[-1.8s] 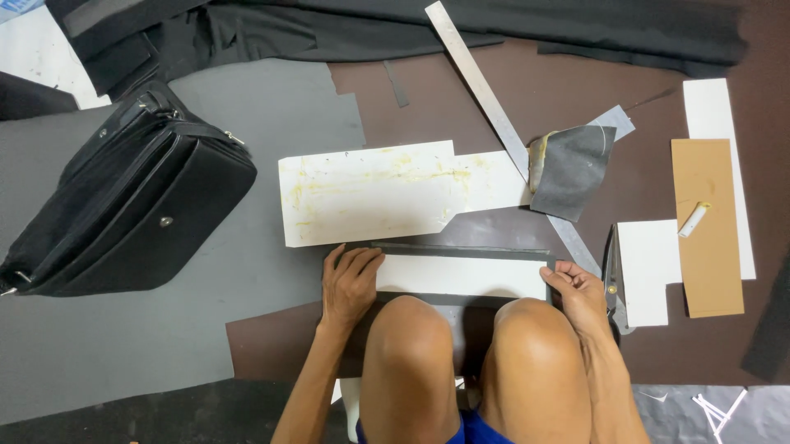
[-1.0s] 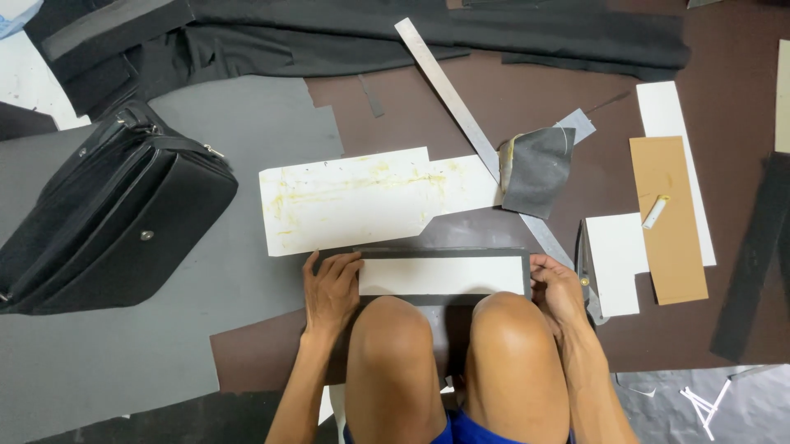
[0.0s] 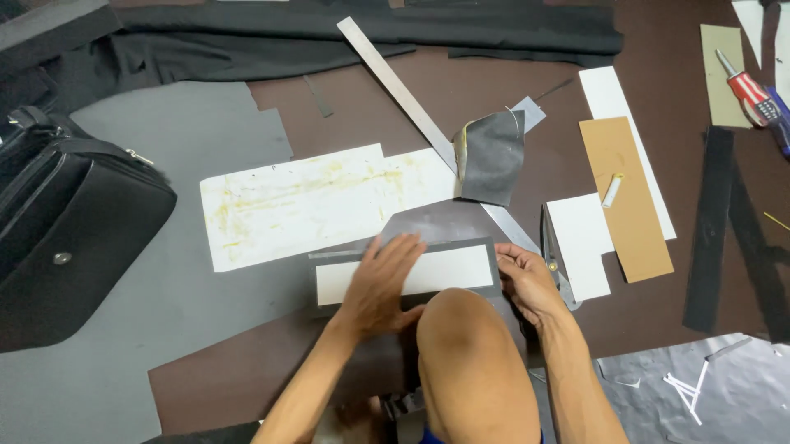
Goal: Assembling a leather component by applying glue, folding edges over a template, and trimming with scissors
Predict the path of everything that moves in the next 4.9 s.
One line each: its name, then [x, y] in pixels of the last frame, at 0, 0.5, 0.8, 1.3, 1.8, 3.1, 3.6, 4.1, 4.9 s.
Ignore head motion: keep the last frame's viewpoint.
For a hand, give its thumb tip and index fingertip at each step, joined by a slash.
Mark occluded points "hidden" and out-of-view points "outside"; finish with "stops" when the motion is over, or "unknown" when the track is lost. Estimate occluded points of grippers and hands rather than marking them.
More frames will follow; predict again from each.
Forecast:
left hand: [431, 308]/[427, 243] [324, 283]/[327, 261] [324, 282]/[326, 261] [322, 282]/[325, 260] [321, 283]/[323, 259] [322, 280]/[322, 258] [322, 279]/[324, 258] [325, 278]/[326, 257] [354, 275]/[364, 258]
right hand: [495, 263]/[487, 254] [498, 252]/[487, 257] [501, 257]/[497, 257] [485, 272]/[492, 254] [499, 268]/[495, 253] [487, 272]/[474, 254] [501, 254]/[493, 274] [497, 246]/[497, 277] [498, 250]/[487, 270]

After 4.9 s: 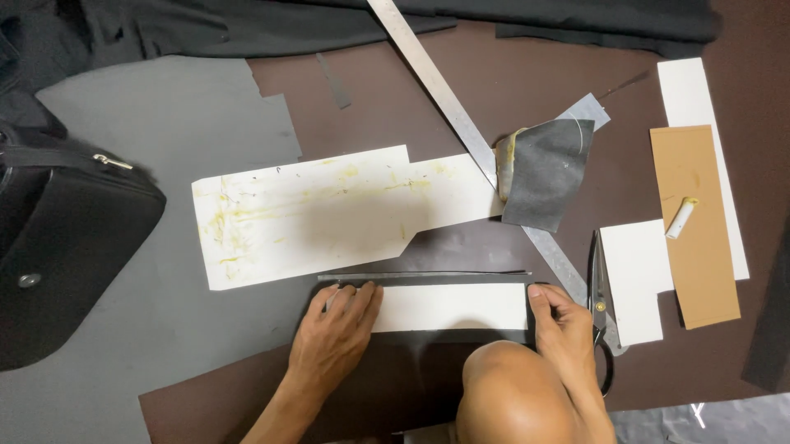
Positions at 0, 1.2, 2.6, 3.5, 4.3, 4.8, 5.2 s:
left hand: [365, 309]/[378, 289] [418, 309]/[427, 281] [490, 265]/[480, 244] [481, 257]/[505, 271] [486, 259]/[506, 270] [486, 259]/[506, 271] [461, 250]/[496, 259]
right hand: [535, 289]/[519, 308] [531, 285]/[524, 283] [524, 288]/[527, 285] [525, 291]/[536, 287] [526, 291]/[539, 285] stops

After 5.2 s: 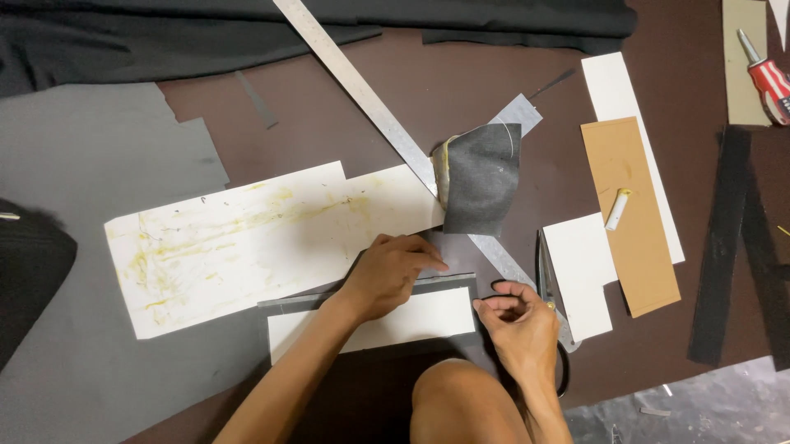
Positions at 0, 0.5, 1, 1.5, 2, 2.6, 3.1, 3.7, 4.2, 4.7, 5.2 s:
black leather panel with white backing strip: [372, 323] [374, 327] [375, 326] [374, 333] [357, 374] [355, 299] [351, 299] [354, 307] [366, 312] [369, 322] outside
left hand: [410, 266]/[445, 272] [375, 343]/[377, 319] [256, 359]/[243, 334] [265, 337]/[259, 313] [212, 380]/[197, 351] [368, 349]/[345, 304] [405, 408]/[400, 391] [398, 428]/[405, 416] [419, 431]/[417, 421] [415, 442]/[419, 432] outside
right hand: [477, 302]/[493, 293] [462, 308]/[458, 296] [457, 314]/[452, 298] [456, 319]/[484, 281] [492, 324]/[491, 302] [452, 405]/[455, 369] [454, 394]/[443, 379] [454, 395]/[448, 380] [452, 389]/[462, 374] [458, 398]/[489, 385] [495, 354]/[467, 317]

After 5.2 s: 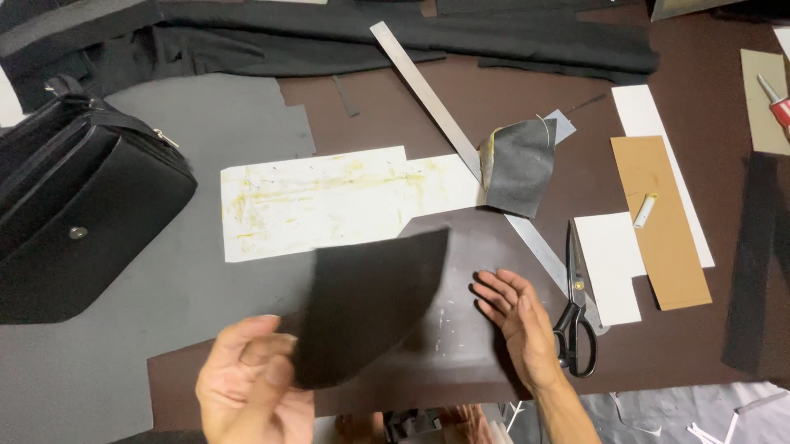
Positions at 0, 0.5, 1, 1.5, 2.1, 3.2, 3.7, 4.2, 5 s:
black leather panel with white backing strip: [368, 302] [425, 310] [407, 299] [398, 298] [396, 296] [400, 296] [398, 293] [428, 248] [421, 257]
left hand: [284, 365]/[262, 322] [308, 326]/[313, 311] [308, 312]/[302, 297] [455, 320]/[490, 282] [459, 309]/[484, 267] [371, 362]/[375, 332] [402, 326]/[393, 312] [385, 266]/[383, 244] [397, 328]/[395, 308]
right hand: [523, 296]/[499, 274] [514, 319]/[515, 299] [511, 307]/[511, 293] [492, 312]/[487, 279] [502, 371]/[485, 319] [494, 296]/[484, 271] [502, 290]/[484, 280] [474, 336]/[469, 315] [428, 353]/[425, 345]

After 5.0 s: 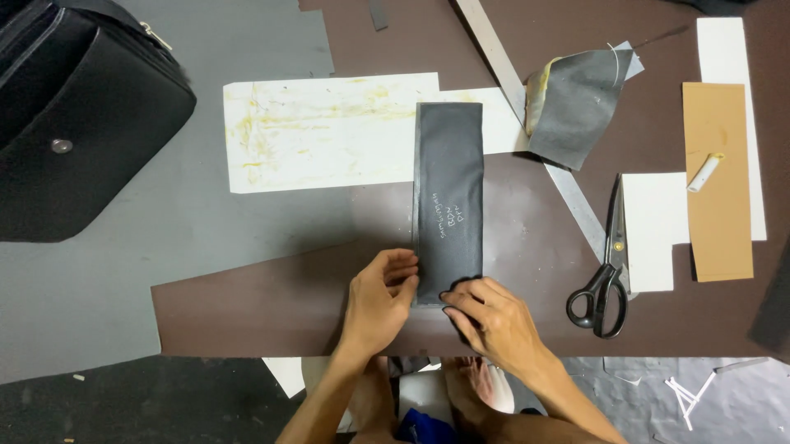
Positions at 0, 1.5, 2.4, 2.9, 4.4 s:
black leather panel with white backing strip: [448, 205] [445, 204] [451, 224] [454, 247] [439, 267]
glue-stained white cardboard sheet: [367, 131] [367, 131] [383, 137] [379, 143] [381, 155]
left hand: [415, 279]/[414, 257] [418, 287]/[410, 223] [434, 239]/[423, 226] [419, 271]/[420, 232] [394, 262]/[409, 251]
right hand: [447, 307]/[444, 299] [448, 305]/[444, 301] [464, 301]/[460, 291] [434, 280]/[448, 274] [452, 296]/[460, 305]

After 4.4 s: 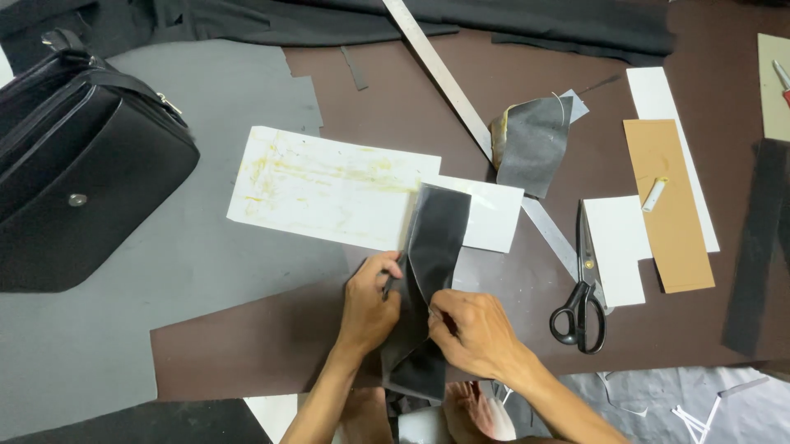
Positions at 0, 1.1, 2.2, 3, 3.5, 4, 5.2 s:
black leather panel with white backing strip: [427, 291] [405, 317] [395, 333] [384, 337] [383, 317] [384, 322] [388, 254]
glue-stained white cardboard sheet: [368, 192] [357, 212] [340, 208] stops
left hand: [385, 290]/[398, 278] [415, 272]/[419, 253] [423, 277]/[407, 248] [396, 253]/[403, 246] [389, 247]/[368, 230] [408, 259]/[407, 242] [393, 216]/[369, 181]
right hand: [441, 318]/[449, 326] [459, 253]/[475, 212] [428, 246]/[397, 247] [416, 269]/[421, 264] [449, 297]/[449, 287] [449, 260]/[446, 260] [430, 274]/[428, 278]

